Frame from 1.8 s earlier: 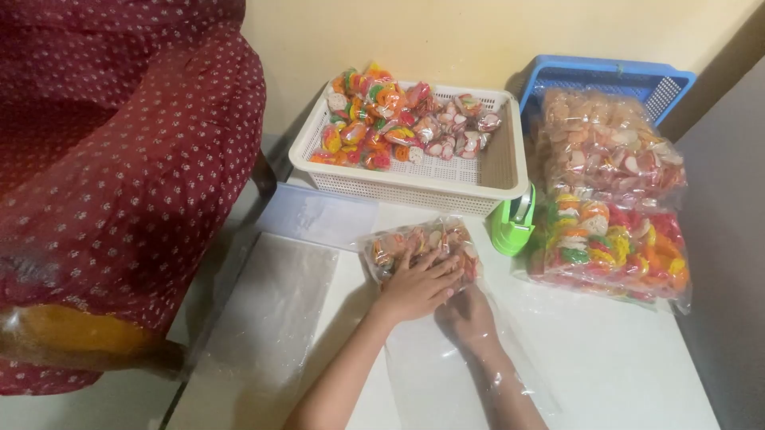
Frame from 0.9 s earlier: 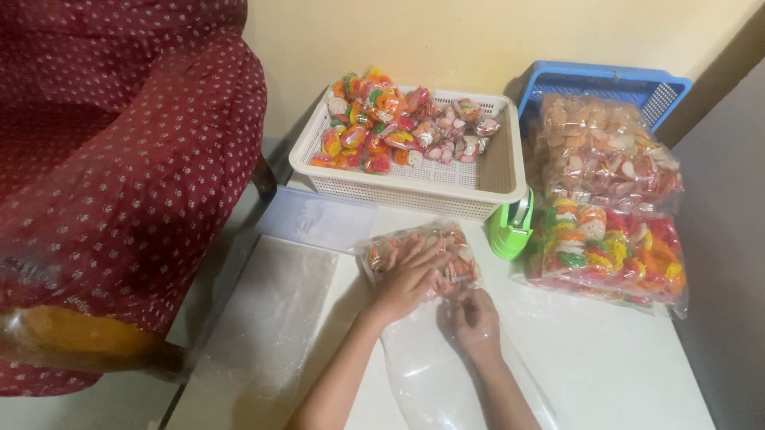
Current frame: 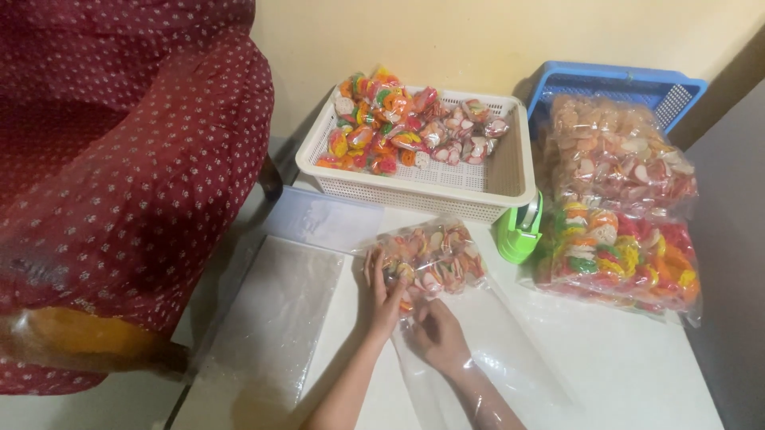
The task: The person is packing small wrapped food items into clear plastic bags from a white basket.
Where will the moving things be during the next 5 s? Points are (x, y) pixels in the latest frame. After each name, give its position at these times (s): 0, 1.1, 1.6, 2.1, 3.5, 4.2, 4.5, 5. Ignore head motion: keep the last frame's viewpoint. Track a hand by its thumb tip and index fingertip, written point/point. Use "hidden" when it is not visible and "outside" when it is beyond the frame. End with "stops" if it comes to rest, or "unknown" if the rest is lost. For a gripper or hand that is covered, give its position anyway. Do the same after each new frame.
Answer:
clear plastic bag of pink wrapped snacks: (428, 265) (432, 269) (433, 270) (436, 277) (466, 314) stops
left hand: (402, 278)/(382, 249) (409, 283)/(394, 253) (408, 282)/(401, 258) (435, 346)/(460, 331) (396, 235)/(410, 226) (405, 196)/(412, 188) (396, 227)/(396, 165) (412, 290)/(419, 284)
right hand: (414, 325)/(423, 325) (480, 326)/(505, 288) (463, 398)/(449, 383) outside/(553, 427) (646, 307)/(632, 272) (650, 225)/(664, 222) (655, 227)/(666, 189) (638, 231)/(646, 233)

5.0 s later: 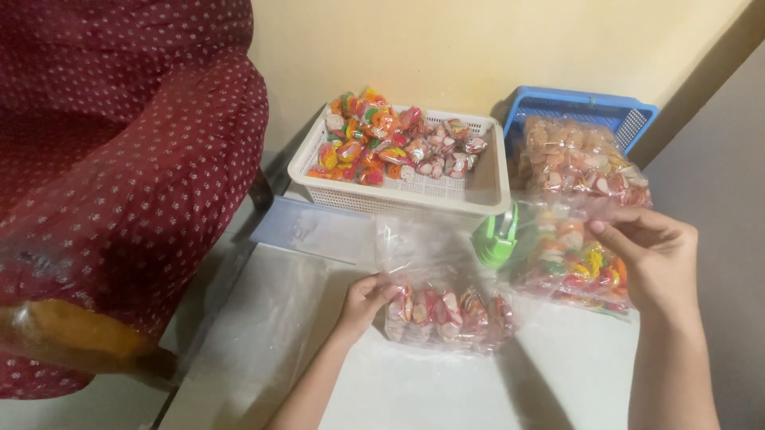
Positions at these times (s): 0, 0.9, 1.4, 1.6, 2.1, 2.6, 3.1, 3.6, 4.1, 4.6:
clear plastic bag of pink wrapped snacks: (448, 307) (454, 310) (454, 311) (455, 311) (456, 310) (458, 312) (454, 309) (455, 312) (465, 313) (474, 316)
left hand: (397, 287)/(403, 282) (392, 300)/(401, 288) (394, 298)/(392, 295) (391, 299)/(392, 300) (390, 298)/(391, 300) (390, 299)/(391, 300) (388, 299)/(389, 299) (386, 300)/(389, 298) (573, 238)/(566, 210) (617, 210)/(603, 236)
right hand: (590, 224)/(595, 225) (611, 228)/(619, 224) (616, 206)/(613, 226) (626, 194)/(642, 251) (626, 213)/(642, 208) (632, 197)/(648, 190) (598, 312)/(588, 268) (517, 338)/(519, 342) (516, 328)/(526, 319) (517, 319)/(519, 325)

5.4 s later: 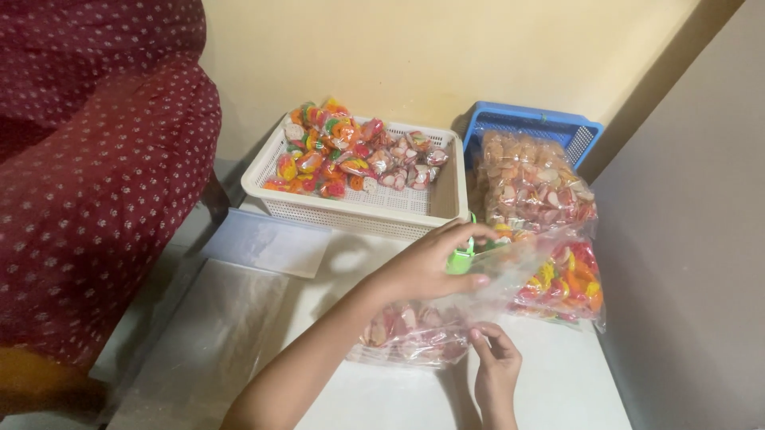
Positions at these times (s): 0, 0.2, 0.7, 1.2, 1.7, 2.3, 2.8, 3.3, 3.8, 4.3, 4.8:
left hand: (483, 281)/(496, 243) (448, 289)/(458, 267) (428, 277)/(443, 279) (422, 284)/(427, 287) (366, 332)/(364, 333) (363, 330)/(361, 328) (362, 331)/(364, 330) (357, 330)/(356, 334) (356, 330)/(355, 334) (357, 329)/(359, 331) (359, 333)/(361, 335)
right hand: (473, 332)/(475, 333) (472, 332)/(477, 332) (472, 334)/(488, 337) (472, 339)/(469, 344) (479, 340)/(475, 350) (456, 274)/(445, 268) (380, 278)/(404, 284) (395, 269)/(431, 271) (464, 293)/(449, 287) (462, 344)/(461, 329) (479, 342)/(479, 340)

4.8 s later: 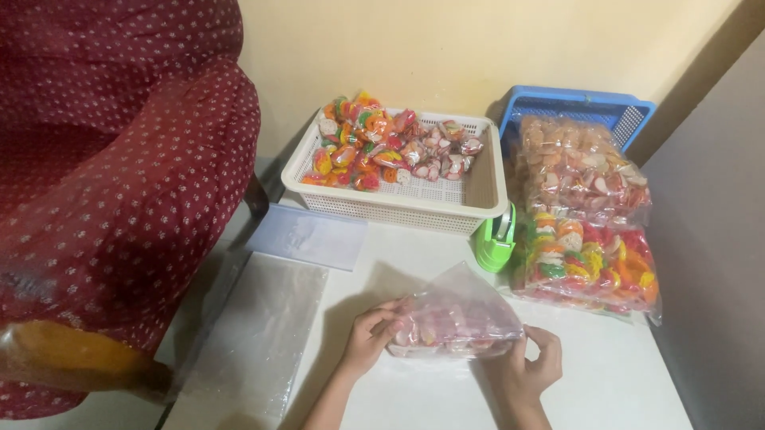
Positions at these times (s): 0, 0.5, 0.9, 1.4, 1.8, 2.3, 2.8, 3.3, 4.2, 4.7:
left hand: (401, 324)/(402, 326) (400, 323)/(403, 326) (400, 325)/(401, 324) (401, 324)/(402, 323) (391, 321)/(397, 288) (430, 303)/(436, 283) (416, 301)/(434, 304) (414, 296)/(426, 292) (437, 310)/(440, 296) (434, 310)/(437, 303)
right hand: (523, 335)/(523, 332) (541, 313)/(539, 327) (423, 242)/(465, 257) (455, 260)/(467, 253) (458, 302)/(462, 280) (474, 304)/(474, 281) (481, 304)/(480, 308) (490, 306)/(500, 316) (490, 308)/(495, 313) (460, 320)/(462, 300)

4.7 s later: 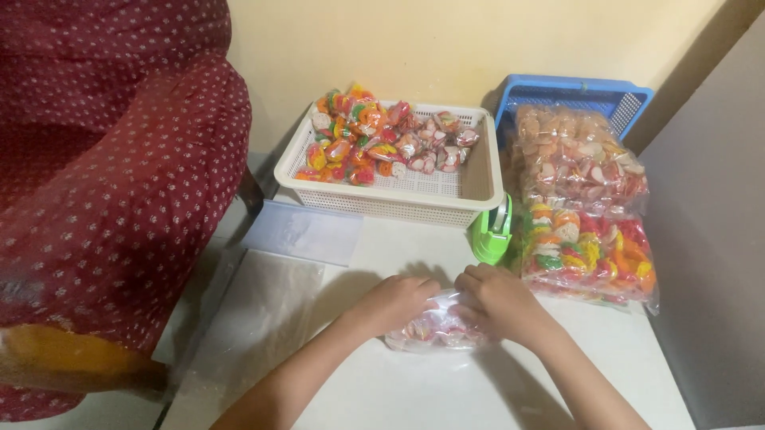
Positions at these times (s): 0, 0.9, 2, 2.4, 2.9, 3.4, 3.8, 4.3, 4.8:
clear plastic bag of pink wrapped snacks: (440, 321) (447, 324) (449, 320) (451, 316) (455, 317) (441, 309) (416, 290) (415, 279) (414, 274)
left hand: (431, 304)/(434, 296) (431, 312)/(449, 302) (440, 319)/(454, 311) (440, 323)/(449, 316) (430, 337)/(450, 320) (462, 327)/(478, 293) (435, 305)/(453, 277) (426, 291)/(450, 269) (423, 283)/(441, 262)
right hand: (458, 313)/(460, 293) (468, 302)/(466, 309) (474, 317)/(478, 318) (484, 310)/(482, 307) (506, 317)/(495, 316) (488, 302)/(487, 311) (461, 270)/(462, 279) (464, 262)/(457, 265) (515, 234)/(509, 245)

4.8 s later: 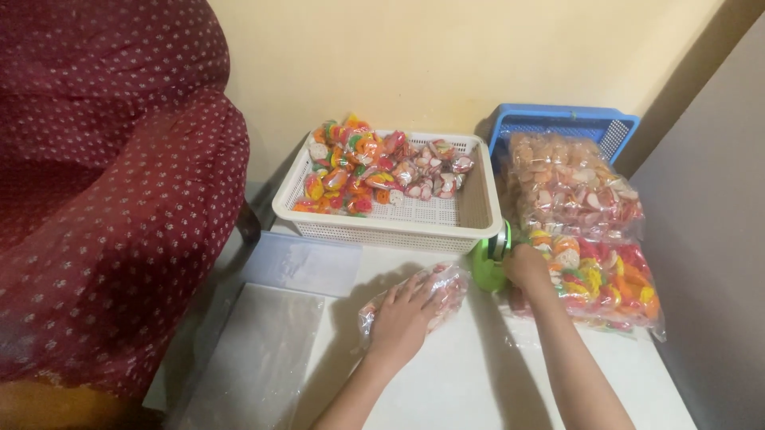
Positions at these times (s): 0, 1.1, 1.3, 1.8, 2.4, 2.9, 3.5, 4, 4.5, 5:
left hand: (424, 314)/(442, 292) (417, 311)/(437, 290) (417, 312)/(438, 289) (421, 322)/(440, 292) (421, 324)/(438, 295) (421, 322)/(437, 299) (427, 316)/(437, 287) (422, 313)/(425, 284) (386, 327)/(397, 305) (385, 329)/(397, 314)
right hand: (514, 261)/(509, 272) (498, 276)/(490, 288) (499, 280)/(491, 289) (498, 279)/(497, 286) (461, 297)/(457, 306) (446, 295)/(446, 303) (445, 299)/(456, 317) (435, 304)/(440, 277) (429, 289)/(421, 266) (430, 287)/(421, 265)

